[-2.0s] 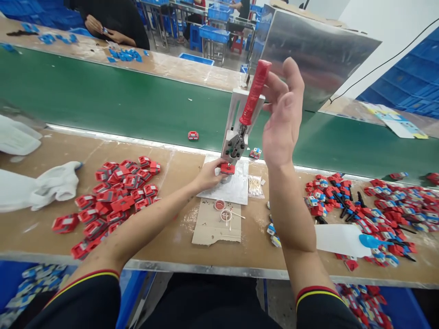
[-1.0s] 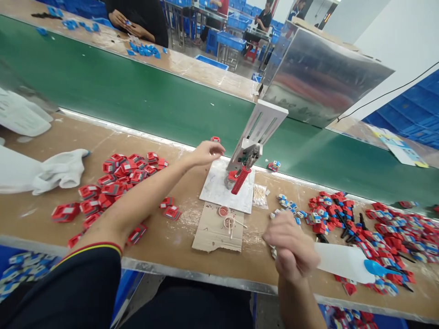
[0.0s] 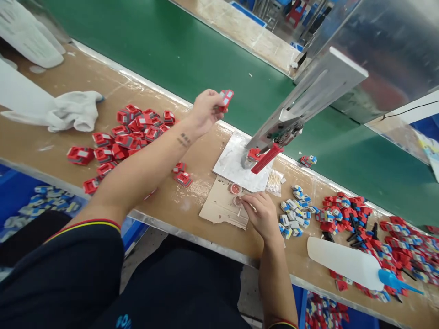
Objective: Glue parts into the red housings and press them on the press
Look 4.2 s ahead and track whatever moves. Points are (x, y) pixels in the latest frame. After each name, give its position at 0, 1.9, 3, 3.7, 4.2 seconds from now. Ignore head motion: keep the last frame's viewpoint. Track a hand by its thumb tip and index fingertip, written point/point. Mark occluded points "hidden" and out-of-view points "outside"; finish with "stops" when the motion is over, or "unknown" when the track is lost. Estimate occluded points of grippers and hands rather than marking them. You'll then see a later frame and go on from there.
red press lever handle: (266, 159) (277, 164) (275, 172) (279, 173) (280, 174)
red plastic housing: (226, 100) (263, 183) (267, 216) (260, 201) (264, 202)
left hand: (222, 104)/(221, 104) (251, 159)/(249, 154) (252, 160)/(248, 160) stops
right hand: (243, 201)/(237, 201) (275, 177)/(270, 167) (276, 166)/(272, 170) (276, 169)/(273, 170) (280, 176)/(275, 171)

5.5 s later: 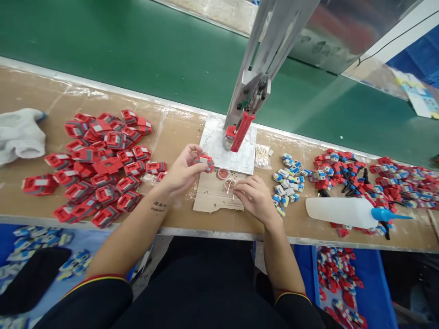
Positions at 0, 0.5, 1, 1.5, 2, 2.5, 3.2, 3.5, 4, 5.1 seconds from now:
red plastic housing: (205, 162) (204, 160) (203, 159) (208, 161) (214, 171) (190, 157) (214, 173) (217, 178) (216, 178) (212, 179)
cotton swab: (232, 186) (234, 184) (236, 183) (239, 181) (236, 170) (246, 178) (245, 176) (228, 171) (221, 172) (228, 172)
right hand: (231, 191)/(227, 190) (223, 182)/(224, 182) (224, 185)/(227, 184) (243, 181)/(246, 184) (244, 165)/(252, 169) (251, 174)/(257, 178) (249, 172)/(254, 178) (232, 168)/(239, 172) (228, 170)/(235, 174) (238, 173)/(243, 176)

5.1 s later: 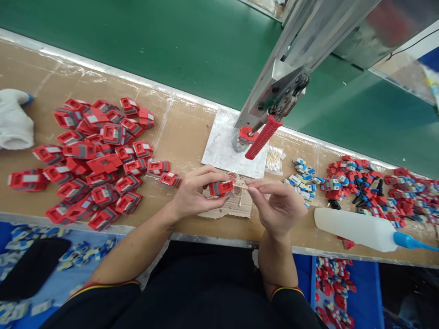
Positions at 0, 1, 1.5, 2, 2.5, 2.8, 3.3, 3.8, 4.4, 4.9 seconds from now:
red plastic housing: (221, 188) (224, 186) (225, 188) (225, 189) (224, 189) (223, 189) (222, 189) (222, 189) (220, 183) (219, 174)
cotton swab: (241, 186) (246, 187) (235, 191) (235, 193) (237, 192) (239, 191) (239, 191) (234, 194) (249, 191) (250, 191)
left hand: (228, 191)/(231, 182) (232, 193)/(235, 182) (230, 194)/(235, 184) (231, 194)/(236, 184) (230, 193)/(236, 183) (229, 192)/(234, 183) (229, 191)/(233, 184) (229, 191)/(233, 183) (226, 191)/(230, 178) (226, 184)/(221, 169)
right hand: (253, 188)/(259, 193) (255, 194)/(261, 199) (242, 189)/(249, 193) (243, 191)/(250, 196) (244, 191)/(251, 197) (245, 192)/(251, 200) (243, 192)/(250, 200) (241, 190)/(249, 201) (261, 196)/(265, 189) (287, 186)/(283, 182)

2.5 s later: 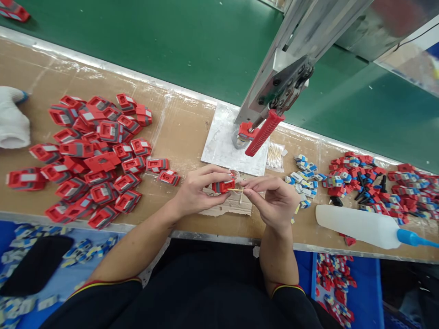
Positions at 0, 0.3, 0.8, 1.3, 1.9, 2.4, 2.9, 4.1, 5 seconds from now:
red plastic housing: (224, 186) (223, 187) (222, 187) (222, 187) (219, 181) (219, 171) (239, 194) (233, 200) (166, 198)
cotton swab: (237, 190) (239, 189) (239, 188) (234, 192) (250, 188) stops
gray, blue and yellow insert: hidden hidden hidden hidden hidden (290, 181) (302, 206) (236, 211) (166, 216)
left hand: (230, 190)/(236, 181) (228, 189)/(234, 181) (229, 189)/(233, 181) (229, 189)/(233, 181) (226, 189)/(229, 176) (226, 181)/(220, 166) (245, 207)/(240, 184) (243, 226)/(229, 202) (175, 218)/(169, 181)
right hand: (244, 189)/(251, 195) (245, 190)/(251, 198) (243, 189)/(250, 198) (241, 188)/(249, 199) (262, 193)/(265, 186) (288, 183)/(284, 180) (302, 218)/(299, 193) (231, 218)/(241, 217) (292, 130)/(297, 123)

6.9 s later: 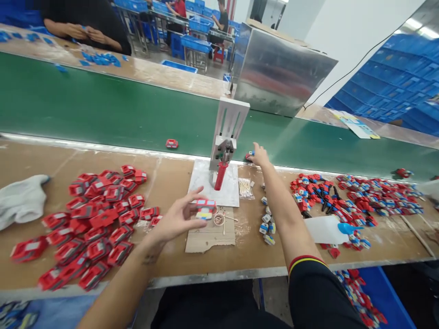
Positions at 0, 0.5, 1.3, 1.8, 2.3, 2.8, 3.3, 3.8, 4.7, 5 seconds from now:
red press lever handle: (221, 175) (245, 135) (243, 97) (243, 97) (242, 103) (221, 183) (224, 183) (220, 175) stops
red plastic housing: (205, 205) (236, 175) (232, 128) (195, 170) (216, 172) (216, 174) (217, 173) (214, 173) stops
red plastic housing: (172, 143) (172, 143) (172, 143) (172, 143) (172, 143) (172, 143) (172, 143) (206, 148) (234, 151) (268, 162)
gray, blue and yellow insert: (204, 215) (220, 188) (227, 143) hidden hidden hidden hidden hidden hidden hidden
left hand: (208, 225)/(207, 202) (231, 216)/(228, 165) (236, 159)/(228, 123) (204, 182)/(195, 167) (217, 180)/(216, 167) (219, 180)/(218, 170) (219, 180)/(220, 169) (216, 181)/(219, 170) (189, 209)/(191, 204) (196, 229)/(199, 218)
right hand: (246, 150)/(250, 145) (215, 174)/(221, 169) (215, 165)/(216, 169) (227, 159)/(222, 171) (233, 110)/(247, 74) (225, 187)/(234, 186) (217, 193)/(234, 195) (228, 180)/(235, 184) (231, 146)/(234, 144) (259, 169)/(261, 157)

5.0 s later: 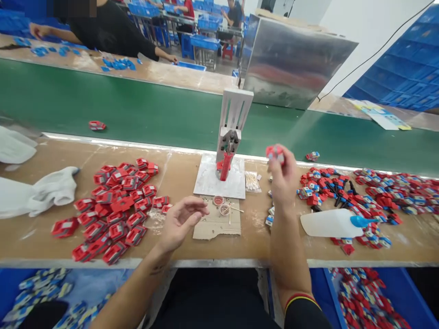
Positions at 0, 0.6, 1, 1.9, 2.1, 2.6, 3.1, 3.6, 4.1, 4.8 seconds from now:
red plastic housing: (274, 154) (204, 191) (202, 193) (206, 201) stops
cotton swab: (236, 209) (235, 205) (229, 213) (219, 200) (217, 199) (216, 201) (230, 197) (231, 203) (220, 205) (223, 202)
left hand: (201, 214)/(205, 205) (210, 199)/(205, 188) (208, 198)/(206, 187) (217, 211)/(213, 196) (217, 211)/(213, 195) (216, 210)/(213, 196) (215, 208)/(211, 197) (215, 207)/(213, 197) stops
right hand: (265, 160)/(267, 148) (231, 205)/(230, 204) (222, 212)/(219, 214) (222, 197)/(222, 194) (220, 198)/(219, 194) (221, 201)/(217, 195) (232, 198)/(228, 193) (232, 200)/(229, 199) (222, 199)/(223, 198) (228, 199)/(225, 196)

